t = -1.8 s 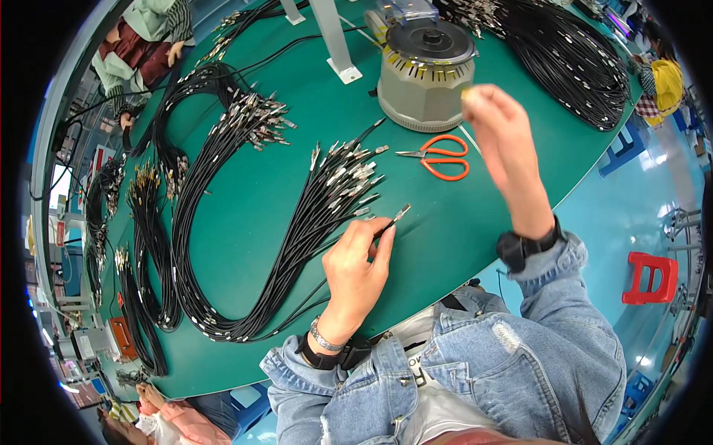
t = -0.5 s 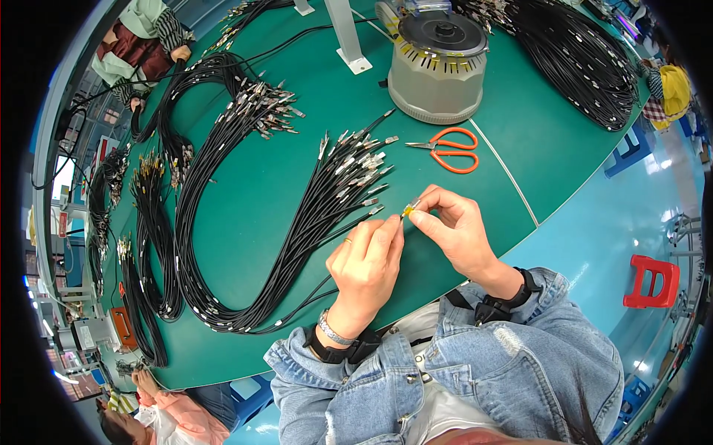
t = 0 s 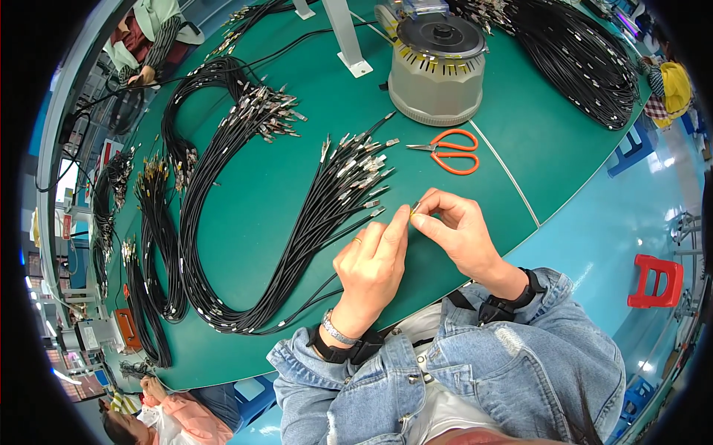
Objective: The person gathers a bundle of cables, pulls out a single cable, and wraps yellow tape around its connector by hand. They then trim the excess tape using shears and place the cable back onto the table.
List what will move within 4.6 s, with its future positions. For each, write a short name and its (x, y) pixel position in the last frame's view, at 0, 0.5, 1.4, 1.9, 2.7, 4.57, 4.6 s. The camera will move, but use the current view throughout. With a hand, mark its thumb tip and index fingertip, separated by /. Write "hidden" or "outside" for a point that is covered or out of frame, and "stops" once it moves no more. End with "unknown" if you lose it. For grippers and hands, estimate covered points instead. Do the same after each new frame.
black cable with metal connector: (405, 218) (396, 225) (391, 219) (396, 221) (394, 230) (409, 276) (409, 276)
piece of yellow tape: (413, 209) (408, 214) (400, 208) (404, 211) (399, 221) (439, 267) (439, 267)
left hand: (397, 227)/(405, 211) (403, 225)/(401, 210) (394, 219)/(395, 222) (393, 219)/(400, 230) (386, 221)/(403, 245) (361, 230)/(358, 224) (361, 230)/(357, 224)
right hand: (415, 221)/(415, 222) (416, 218)/(410, 219) (406, 218)/(405, 218) (408, 216)/(406, 217) (409, 207)/(400, 213) (470, 58)/(465, 62) (469, 60)/(463, 64)

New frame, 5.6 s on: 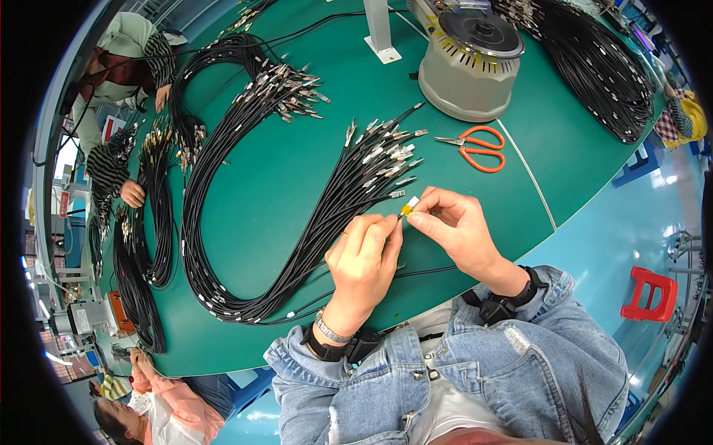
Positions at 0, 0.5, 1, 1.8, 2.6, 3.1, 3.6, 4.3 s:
piece of yellow tape: (407, 209) (409, 209) (410, 211) (413, 208) (414, 211) (411, 208) (405, 209) (391, 207)
right hand: (412, 220)/(412, 221) (414, 218)/(414, 219) (416, 220)/(415, 223) (419, 215)/(418, 219) (424, 221)/(418, 218) (420, 212)/(415, 213) (416, 209)/(407, 213) (407, 217)/(397, 209)

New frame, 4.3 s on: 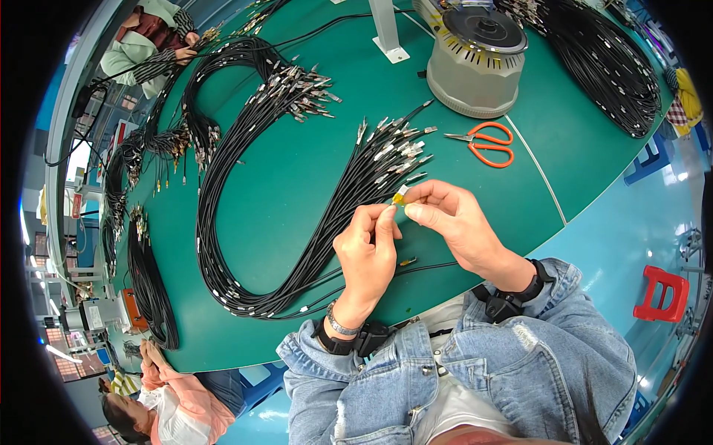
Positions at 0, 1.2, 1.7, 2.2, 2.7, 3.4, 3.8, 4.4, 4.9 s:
black cable with metal connector: (392, 208) (396, 208) (397, 208) (399, 210) (398, 215) (405, 217) (412, 221) (420, 261) (420, 261)
black cable with metal connector: hidden hidden hidden hidden hidden hidden (395, 197) (388, 203) (417, 204)
piece of yellow tape: (398, 199) (401, 199) (403, 199) (405, 201) (404, 208) (409, 211) (416, 213) (441, 260) (441, 260)
left hand: (390, 209)/(391, 213) (396, 208)/(391, 212) (396, 208)/(395, 212) (395, 208)/(399, 217) (392, 213)/(401, 233) (411, 219)/(416, 222) (415, 227)/(417, 232) (375, 208)/(374, 201) (409, 209)/(408, 202)
right hand: (412, 207)/(403, 200) (414, 206)/(405, 204) (414, 205)/(406, 205) (413, 206)/(408, 206) (415, 204)/(410, 198) (424, 211)/(417, 212) (424, 213)/(418, 216) (463, 178)/(455, 177) (518, 71)/(507, 72)

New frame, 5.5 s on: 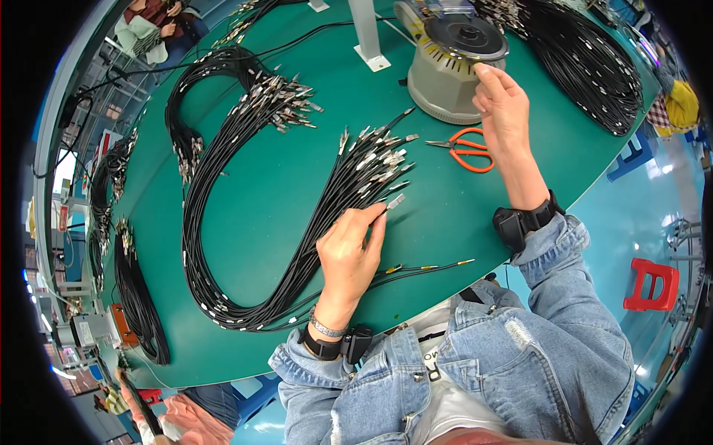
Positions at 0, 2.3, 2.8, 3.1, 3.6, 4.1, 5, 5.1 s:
piece of yellow tape: (477, 67) (385, 209) (393, 203) (390, 207) stops
left hand: (382, 219)/(379, 210) (376, 222)/(372, 210) (379, 220)/(383, 201) (377, 218)/(380, 197) (380, 217)/(377, 200) (376, 219)/(373, 219) (385, 221)/(384, 225) (382, 222)/(385, 228)
right hand: (477, 67)/(473, 69) (389, 215)/(392, 220) (394, 211)/(398, 216) (396, 212)/(400, 217) (394, 216)/(393, 218) stops

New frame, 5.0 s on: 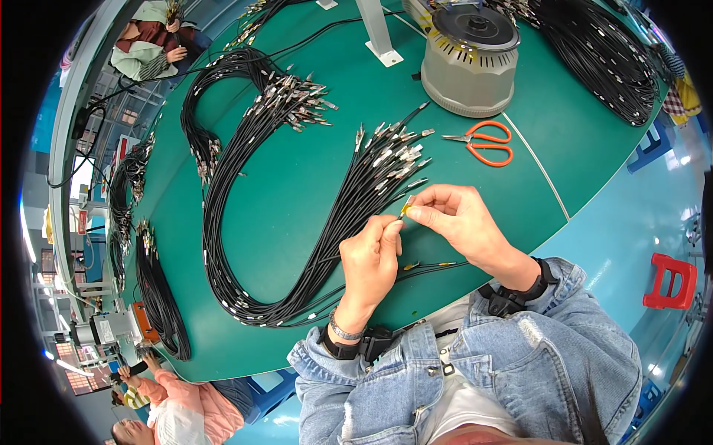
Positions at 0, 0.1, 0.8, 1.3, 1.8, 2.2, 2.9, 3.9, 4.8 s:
black cable with metal connector: (400, 218) (398, 219) (387, 227) (387, 228) (391, 227) (393, 227) (426, 275) stops
black cable with metal connector: hidden hidden hidden hidden hidden hidden (394, 200) (404, 203) (412, 227)
piece of yellow tape: (405, 208) (403, 209) (391, 217) (391, 217) (396, 218) (398, 220) (444, 279) stops
piece of yellow tape: hidden hidden hidden hidden hidden hidden (466, 60) (447, 195) (429, 199)
left hand: (398, 221)/(397, 225) (395, 222)/(398, 227) (375, 227)/(389, 250) (381, 224)/(395, 244) (382, 228)/(400, 251) (401, 228)/(400, 230) (375, 223)/(369, 213) (402, 214)/(398, 204) (409, 231)/(407, 226)
right hand: (412, 212)/(408, 211) (410, 212)/(407, 213) (392, 223)/(389, 223) (394, 218)/(389, 222) (399, 208)/(388, 218) (403, 214)/(396, 221) (472, 64)/(466, 65) (456, 199)/(457, 207) (427, 218)/(431, 208)

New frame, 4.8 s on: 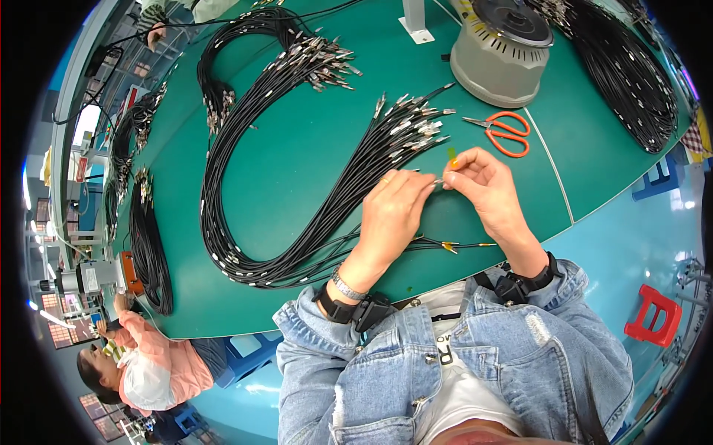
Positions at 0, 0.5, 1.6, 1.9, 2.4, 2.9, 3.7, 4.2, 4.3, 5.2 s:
black cable with metal connector: (430, 184) (431, 183) (431, 171) (434, 171) (434, 174) (443, 171) (426, 180) (427, 177) (426, 176) (435, 180)
piece of yellow tape: (451, 157) (451, 155) (441, 163) (443, 165) (445, 166) (452, 164) (438, 173) (439, 169) (437, 169) (445, 173)
left hand: (426, 189)/(426, 182) (428, 189)/(429, 179) (434, 174)/(431, 167) (436, 174)/(435, 165) (435, 176)/(437, 157) (436, 175)/(448, 156) (440, 180)/(438, 166) (436, 172)/(432, 164) (433, 176)/(429, 165) (435, 176)/(432, 176)
right hand: (448, 175)/(452, 167) (450, 175)/(455, 164) (446, 174)/(447, 179) (446, 172)/(448, 178) (450, 171)/(451, 179) (452, 173)/(452, 179) (447, 182)/(445, 185) stops

